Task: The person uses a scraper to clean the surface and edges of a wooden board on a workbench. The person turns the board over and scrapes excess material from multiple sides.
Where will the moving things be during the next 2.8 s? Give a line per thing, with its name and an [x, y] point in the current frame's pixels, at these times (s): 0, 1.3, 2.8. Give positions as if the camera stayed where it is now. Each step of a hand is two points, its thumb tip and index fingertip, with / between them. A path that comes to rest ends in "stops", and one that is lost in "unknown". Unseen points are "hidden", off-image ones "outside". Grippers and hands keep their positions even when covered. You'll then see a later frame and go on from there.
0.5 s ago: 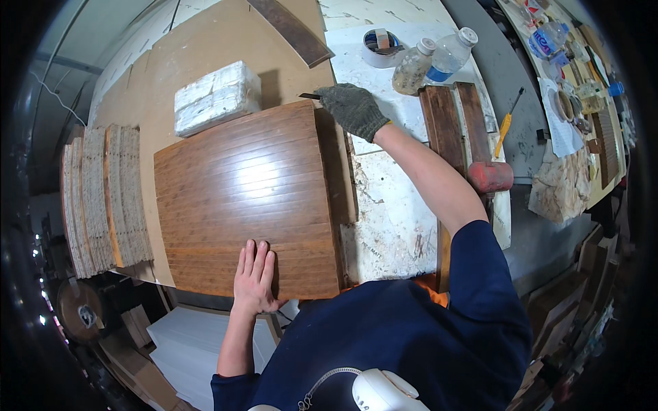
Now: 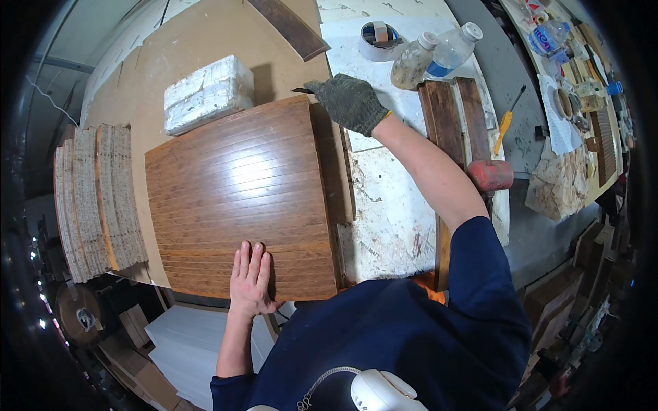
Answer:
small dark metal scraper: [303, 90] [314, 101] [302, 97]
left hand: [281, 295]/[267, 252] [280, 298]/[268, 256] [307, 290]/[275, 252]
right hand: [325, 98]/[306, 85] [328, 127]/[313, 118] [326, 107]/[303, 94]

